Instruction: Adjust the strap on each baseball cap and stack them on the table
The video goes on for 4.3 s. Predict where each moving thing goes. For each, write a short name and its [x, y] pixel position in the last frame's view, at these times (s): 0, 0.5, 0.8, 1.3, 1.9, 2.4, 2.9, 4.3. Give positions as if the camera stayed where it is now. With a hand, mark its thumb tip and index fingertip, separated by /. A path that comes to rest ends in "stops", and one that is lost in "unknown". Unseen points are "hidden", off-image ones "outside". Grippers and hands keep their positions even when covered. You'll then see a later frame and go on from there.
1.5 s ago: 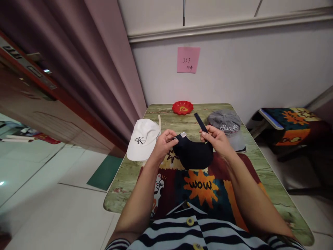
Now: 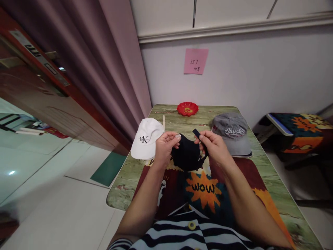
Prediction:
left hand: [182, 138]/[177, 135] [184, 138]/[181, 137] [185, 138]/[182, 137] [189, 139]/[186, 138] [188, 141]/[186, 140] [192, 144]/[189, 141] [189, 141]/[186, 140] [186, 142]/[185, 143]
right hand: [197, 135]/[196, 140] [192, 136]/[192, 139] [191, 138]/[192, 144] [190, 141]/[191, 146] [194, 144]/[195, 145] [193, 144]/[195, 147] [189, 145]/[187, 140] [203, 139]/[198, 140]

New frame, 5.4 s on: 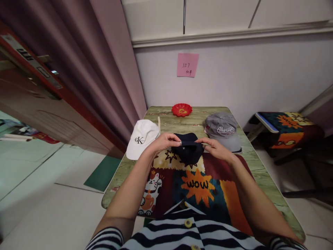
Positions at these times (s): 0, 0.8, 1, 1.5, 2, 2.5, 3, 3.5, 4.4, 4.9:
navy baseball cap: [188, 149] [182, 156] [185, 155] [181, 150] [184, 141] [227, 116] [224, 121] [220, 126] [224, 128] [224, 128]
white CK baseball cap: [143, 138] [143, 138] [143, 138] [143, 138] [143, 138] [143, 138] [143, 138] [143, 138] [145, 137] [169, 137]
left hand: [181, 144]/[181, 143] [161, 133]/[178, 136] [161, 141]/[178, 142] [161, 137]/[173, 133] [160, 138]/[173, 137] [179, 153]/[178, 153] [178, 154]/[178, 153] [179, 156]/[179, 154] [137, 129]/[136, 130] [158, 131]/[155, 133]
right hand: [203, 147]/[194, 144] [200, 132]/[196, 132] [201, 134]/[198, 133] [199, 143]/[193, 144] [200, 152]/[201, 150] [234, 135]/[241, 135] unknown

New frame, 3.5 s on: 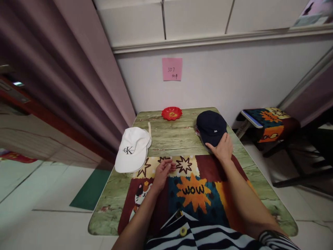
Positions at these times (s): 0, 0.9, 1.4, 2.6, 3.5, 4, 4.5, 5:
white CK baseball cap: [133, 149] [135, 148] [158, 147] [178, 164] [176, 174] [179, 184] stops
left hand: [172, 163]/[172, 161] [126, 140]/[125, 141] [146, 142]/[143, 144] [165, 155]/[164, 155] [172, 156]/[169, 159] [175, 170]/[172, 170] [172, 170]/[168, 168] [174, 171]/[170, 170]
right hand: [207, 142]/[226, 132] [208, 144]/[227, 134] [193, 138]/[191, 135] [190, 146]/[191, 149] [174, 155]/[176, 155] [183, 165]/[181, 167] [181, 168]/[181, 168] [181, 168]/[180, 169]

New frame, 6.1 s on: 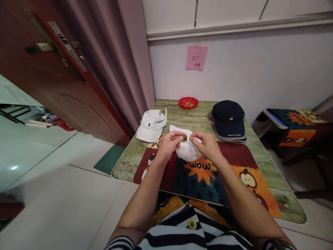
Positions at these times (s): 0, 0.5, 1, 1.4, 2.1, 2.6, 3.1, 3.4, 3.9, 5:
left hand: [186, 137]/[185, 136] [187, 138]/[185, 137] [189, 140]/[187, 138] [190, 140]/[187, 139] [190, 136]/[190, 137] [188, 139]/[186, 141] [187, 139]/[185, 142] [188, 140]/[185, 142] [181, 138]/[179, 139] [169, 131]/[183, 131]
right hand: [190, 138]/[190, 140] [190, 139]/[189, 141] [191, 139]/[191, 141] [193, 139]/[193, 141] [198, 142]/[196, 146] [193, 141]/[193, 143] [190, 140]/[190, 144] [188, 140]/[189, 143] [204, 145]/[197, 140] [205, 133]/[200, 131]

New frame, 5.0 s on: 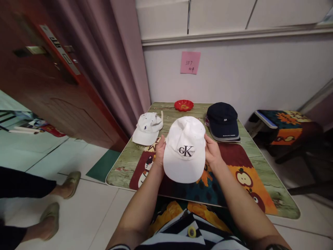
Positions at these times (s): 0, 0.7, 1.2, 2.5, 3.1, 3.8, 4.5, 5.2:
white CK baseball cap: [185, 149] [188, 122] [223, 116] hidden [224, 119] stops
white cap with small dark embroidery: [147, 128] [147, 128] [147, 128] [147, 128] [149, 126] [188, 144] [184, 129] [184, 146]
left hand: [165, 134]/[180, 134] [167, 134]/[176, 130] [174, 140]/[179, 137] [172, 135]/[173, 136] [143, 120]/[143, 120] [163, 129]/[169, 132] [178, 123]/[176, 120] [178, 138]/[179, 133]
right hand: [201, 134]/[196, 132] [202, 136]/[203, 129] [229, 131]/[233, 130] unknown

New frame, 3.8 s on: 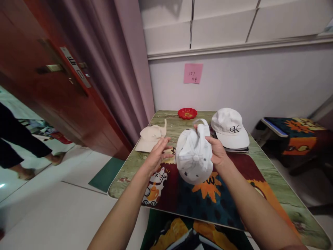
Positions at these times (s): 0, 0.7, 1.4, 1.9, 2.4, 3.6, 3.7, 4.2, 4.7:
white cap with small dark embroidery: [194, 156] [190, 140] [189, 157] [190, 160] [188, 157] [188, 159] stops
left hand: [168, 140]/[174, 142] [183, 134]/[181, 130] [183, 148]/[184, 144] [190, 147]/[186, 148] [182, 145]/[178, 146] [186, 148]/[183, 147] [186, 148]/[182, 148] [187, 151]/[185, 149] [185, 149]/[182, 147]
right hand: [201, 137]/[192, 132] [211, 128]/[209, 128] [199, 142]/[197, 144] [191, 143]/[190, 146] unknown

